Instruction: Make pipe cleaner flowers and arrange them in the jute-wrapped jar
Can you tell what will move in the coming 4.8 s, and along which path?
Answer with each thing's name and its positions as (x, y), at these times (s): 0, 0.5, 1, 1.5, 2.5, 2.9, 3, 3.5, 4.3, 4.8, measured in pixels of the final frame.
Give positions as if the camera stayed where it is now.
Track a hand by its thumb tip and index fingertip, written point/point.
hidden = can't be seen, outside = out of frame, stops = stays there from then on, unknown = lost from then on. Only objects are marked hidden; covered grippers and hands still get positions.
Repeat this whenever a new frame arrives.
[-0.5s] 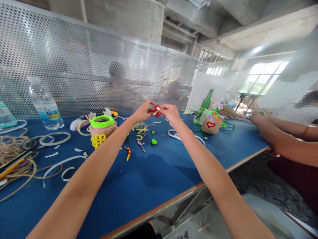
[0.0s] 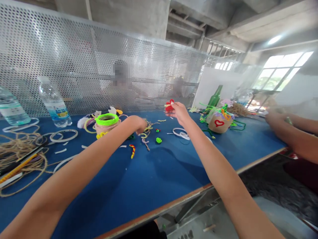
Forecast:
red pipe cleaner flower: (169, 107) (166, 118) (171, 129) (175, 119) (163, 112) (158, 113) (157, 113) (160, 113) (159, 109) (163, 104)
dark green pipe cleaner bundle: (131, 137) (140, 127) (141, 142) stops
short pale yellow pipe cleaner: (161, 120) (161, 120) (161, 120) (161, 120) (156, 114) (152, 114) (152, 113) (154, 112) (153, 110) (154, 108)
left hand: (138, 132)/(143, 130) (140, 124)/(146, 127) (143, 133)/(148, 136) (162, 130)/(160, 132) (153, 112)/(156, 114) (151, 111)/(150, 112) (151, 110)/(150, 111) (150, 109)/(151, 110) (151, 104)/(151, 106) (153, 108)/(153, 111)
right hand: (171, 104)/(169, 105) (164, 115)/(163, 116) (171, 127)/(171, 128) (175, 119)/(173, 120) (162, 108)/(160, 108) (157, 110)/(154, 109) (156, 110)/(153, 109) (158, 109)/(155, 107) (152, 113)/(155, 110) (156, 103)/(155, 103)

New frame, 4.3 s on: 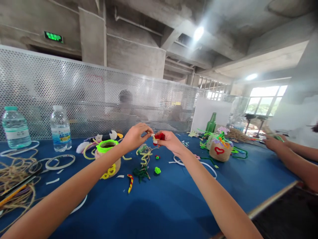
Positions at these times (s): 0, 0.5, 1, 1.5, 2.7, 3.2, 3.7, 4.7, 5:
red pipe cleaner flower: (159, 138) (163, 133) (161, 135) (158, 137) (160, 142) (180, 156) stops
pink flower with green stem: (197, 158) (197, 158) (197, 158) (197, 158) (197, 158) (197, 158) (174, 145) (102, 104) (110, 109)
short pale yellow pipe cleaner: (154, 137) (155, 135) (154, 137) (151, 135) (154, 141) (155, 148) (155, 148) hidden hidden
left hand: (152, 133)/(152, 135) (153, 136)/(154, 139) (150, 134)/(151, 135) (149, 133)/(149, 135) (152, 139)/(151, 141) (154, 139)/(155, 137) (128, 116)/(129, 118) (105, 103)/(100, 106) (110, 110)/(109, 109)
right hand: (153, 142)/(155, 139) (157, 133)/(156, 132) (159, 137)/(155, 139) (155, 139)/(153, 139) (159, 144)/(157, 146) unknown

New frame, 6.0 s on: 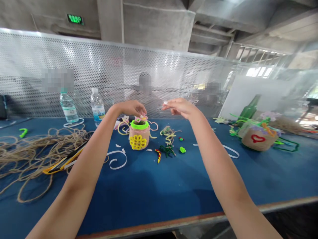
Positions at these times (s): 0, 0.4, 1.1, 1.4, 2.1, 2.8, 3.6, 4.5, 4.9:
long lime green pipe cleaner: (140, 125) (140, 125) (140, 125) (140, 125) (140, 125) (138, 125) (143, 123) (145, 121) (149, 120)
left hand: (141, 117)/(146, 115) (144, 115)/(148, 114) (131, 124)/(135, 126) (130, 121)/(134, 125) (131, 120)/(136, 124) (139, 118)/(146, 117) (145, 112)/(149, 107) (138, 127)/(143, 128) (133, 126)/(138, 128)
right hand: (164, 104)/(163, 107) (179, 109)/(178, 110) (191, 114)/(188, 113) (154, 123)/(146, 123) (146, 125)/(144, 129) (146, 126)/(142, 129) (143, 124)/(147, 127) (145, 120)/(148, 120) (151, 114)/(153, 113)

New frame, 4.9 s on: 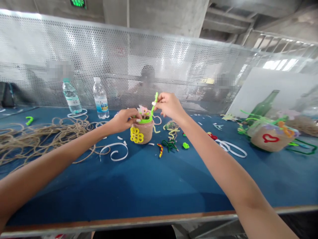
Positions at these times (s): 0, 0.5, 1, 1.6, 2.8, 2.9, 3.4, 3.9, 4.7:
pink flower with green stem: (143, 111) (147, 111) (150, 112) (149, 114) (146, 113) (146, 113) (147, 114) (144, 112) hidden
long lime green pipe cleaner: (152, 113) (151, 112) (145, 116) (143, 117) (141, 118) (141, 118) (143, 118) (144, 120) (146, 118)
left hand: (135, 118)/(140, 121) (154, 109)/(153, 102) (152, 108)/(150, 109) (149, 110)/(146, 111) (143, 109)/(142, 111) (141, 109)/(143, 111) (147, 114)/(152, 105) (150, 117)/(152, 115) (146, 110)/(147, 108)
right hand: (154, 106)/(157, 105) (153, 110)/(153, 109) (153, 119)/(149, 120) (151, 122)/(148, 123) (151, 122)/(150, 125) (150, 122)/(150, 125) (149, 121)/(149, 123) (151, 121)/(152, 124) (148, 121)/(149, 123)

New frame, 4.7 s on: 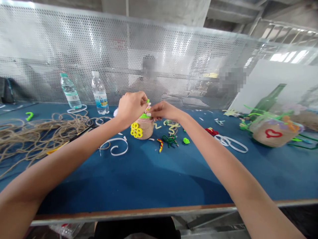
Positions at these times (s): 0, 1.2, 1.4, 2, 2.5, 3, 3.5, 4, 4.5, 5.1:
left hand: (146, 105)/(146, 102) (148, 111)/(151, 111) (149, 113)/(152, 114) (145, 114)/(147, 115) (139, 108)/(146, 110) (143, 104)/(146, 100) (141, 108)/(139, 111) (142, 107)/(149, 107) (147, 108)/(151, 113) (142, 100)/(146, 101)

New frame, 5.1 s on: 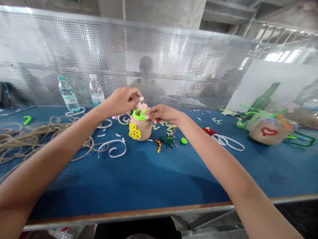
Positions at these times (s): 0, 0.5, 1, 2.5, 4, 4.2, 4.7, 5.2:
left hand: (140, 102)/(143, 103) (143, 112)/(145, 113) (146, 115)/(148, 115) (141, 111)/(147, 114) (142, 110)/(141, 114) (142, 111)/(144, 115) (145, 112)/(142, 115) (145, 113)/(145, 116)

